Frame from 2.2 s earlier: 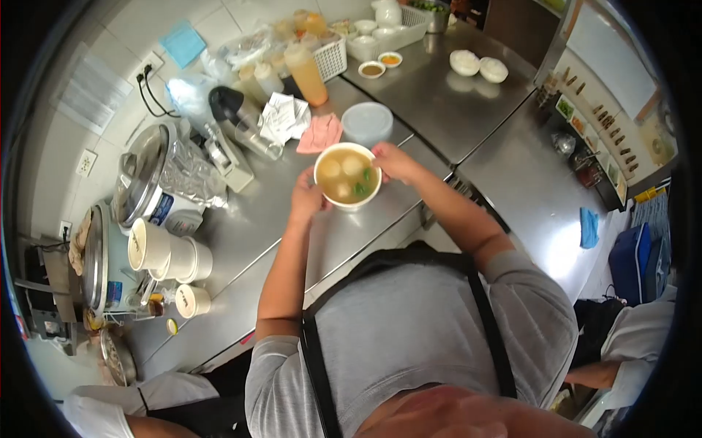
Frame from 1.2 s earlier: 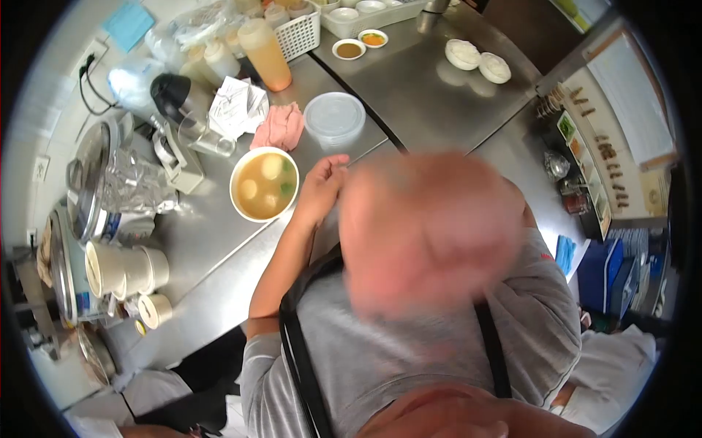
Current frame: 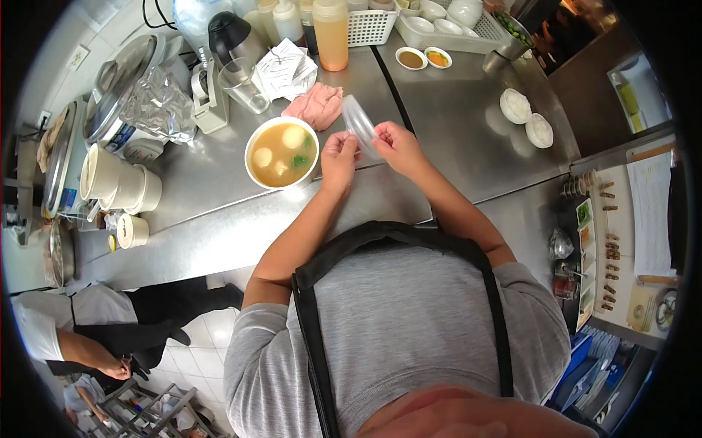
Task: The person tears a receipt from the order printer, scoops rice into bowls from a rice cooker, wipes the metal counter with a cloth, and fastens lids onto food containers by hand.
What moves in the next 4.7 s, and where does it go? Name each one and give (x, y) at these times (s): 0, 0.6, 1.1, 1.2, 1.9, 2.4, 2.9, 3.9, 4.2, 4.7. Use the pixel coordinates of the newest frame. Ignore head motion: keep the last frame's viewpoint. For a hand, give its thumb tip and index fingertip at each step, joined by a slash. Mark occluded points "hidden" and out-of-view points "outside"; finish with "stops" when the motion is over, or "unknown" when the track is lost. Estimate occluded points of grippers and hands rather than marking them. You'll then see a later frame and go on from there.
clear round plastic lid: (356, 124) (341, 93) (312, 101) (322, 115) (284, 151) (282, 152) (287, 151) stops
stack of translucent plastic lids: (363, 124) (412, 82) (373, 116) stops
left hand: (351, 136)/(353, 136) (310, 119)/(312, 119) (263, 135)/(265, 136) (273, 139)/(277, 137) (271, 220)/(254, 204) (269, 171)/(251, 156) (254, 136)/(258, 132) (260, 130)/(264, 131) (260, 129)/(265, 132) (268, 129)/(273, 130)
right hand: (373, 143)/(376, 135) (425, 101)/(427, 101) (371, 111)/(367, 99) (356, 99)/(348, 88) (285, 126)/(299, 116) (293, 120)/(301, 116) (291, 121)/(295, 116) (280, 121)/(287, 119) (281, 122)/(289, 120) (286, 123)/(294, 118)

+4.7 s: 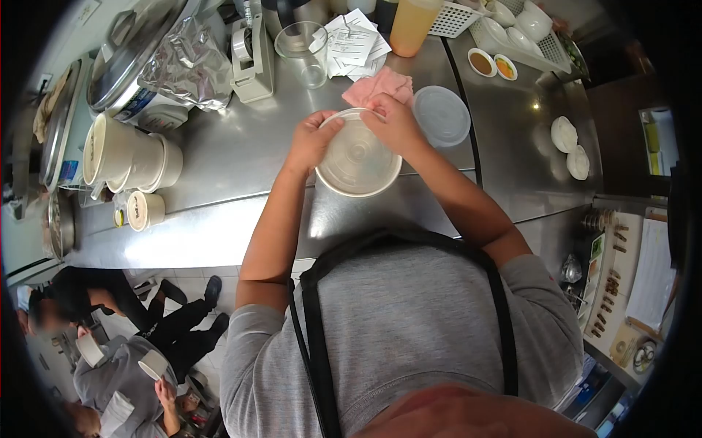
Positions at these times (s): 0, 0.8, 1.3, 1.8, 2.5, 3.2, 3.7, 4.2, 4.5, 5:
left hand: (340, 118)/(342, 119) (335, 120)/(337, 114) (338, 121)/(343, 112) (339, 116)/(341, 113) (338, 122)/(336, 112) (343, 134)/(343, 130) (343, 134)/(342, 134) (336, 127)/(339, 128) (332, 133)/(333, 130) (332, 133)/(333, 133)

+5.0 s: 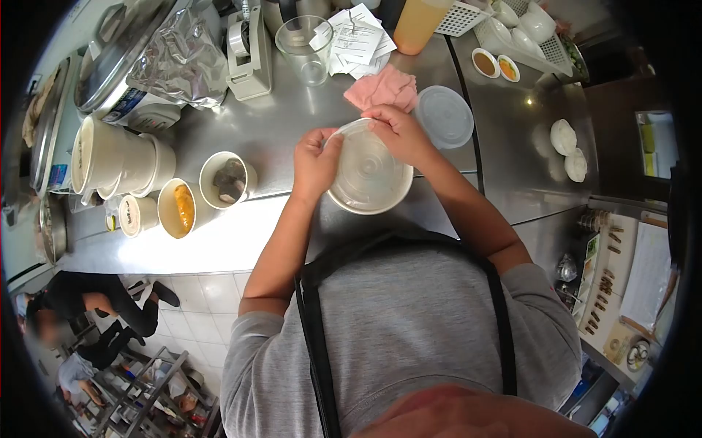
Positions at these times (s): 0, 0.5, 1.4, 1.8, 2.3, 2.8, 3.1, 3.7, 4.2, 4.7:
white paper bowl of soup: (370, 169) (370, 169) (368, 171) (370, 169) (370, 167) (372, 167) (372, 164) (367, 154) stops
clear round plastic lid: (370, 165) (370, 167) (368, 169) (370, 166) (370, 164) (372, 163) (370, 162) (368, 151) (365, 154) (367, 148)
left hand: (336, 135)/(336, 134) (336, 135)/(336, 135) (334, 143)/(329, 139) (331, 141)/(336, 135) (331, 142)/(334, 132) (339, 128)/(337, 127) (338, 129)/(336, 130) (324, 144)/(318, 145) (328, 121)/(331, 112) (325, 134)/(328, 122)
right hand: (370, 126)/(368, 118) (371, 123)/(371, 125) (373, 123)/(374, 127) (371, 124)/(373, 122) (350, 127)/(349, 119) (356, 120)/(356, 116) (395, 127)/(396, 122) (380, 110)/(379, 107) (374, 109)/(374, 108) (360, 101)/(367, 104)

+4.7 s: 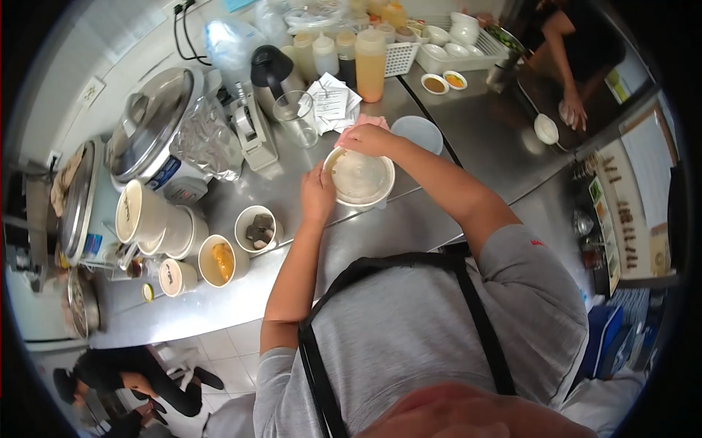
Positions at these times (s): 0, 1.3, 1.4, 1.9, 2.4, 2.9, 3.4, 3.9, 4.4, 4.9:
left hand: (326, 173)/(326, 165) (253, 155)/(260, 155) (252, 153)/(261, 156) (260, 152)/(253, 157) (247, 143)/(246, 148) (280, 153)/(284, 158) (321, 177)/(323, 178) (302, 176)/(311, 166) (358, 214)/(337, 191) (268, 205)/(274, 199)
right hand: (345, 144)/(351, 146) (280, 223)/(290, 227) (285, 232)/(296, 236) (284, 250)/(294, 249) (314, 212)/(333, 217) (401, 165)/(420, 178) (391, 172)/(399, 182) (403, 182)/(399, 165) (386, 150)/(370, 156) (253, 148)/(261, 144)

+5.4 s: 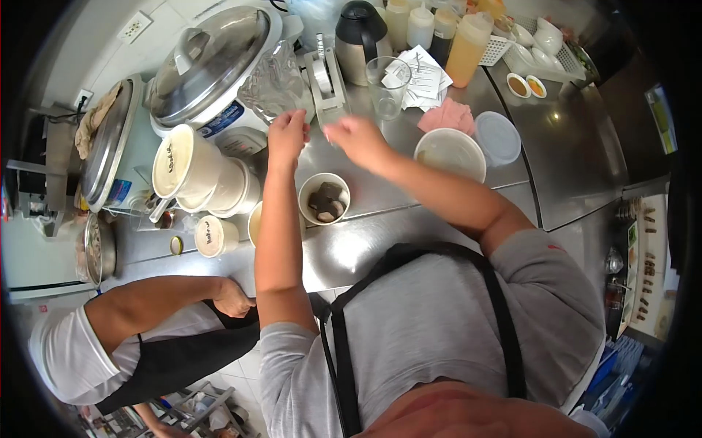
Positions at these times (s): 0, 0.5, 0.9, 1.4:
left hand: (302, 108)/(305, 114) (328, 113)/(317, 116) (393, 119)/(393, 128) (409, 144)/(408, 147)
right hand: (325, 131)/(334, 142) (378, 210)/(388, 213) (490, 190)/(497, 204) (475, 182)/(469, 186)

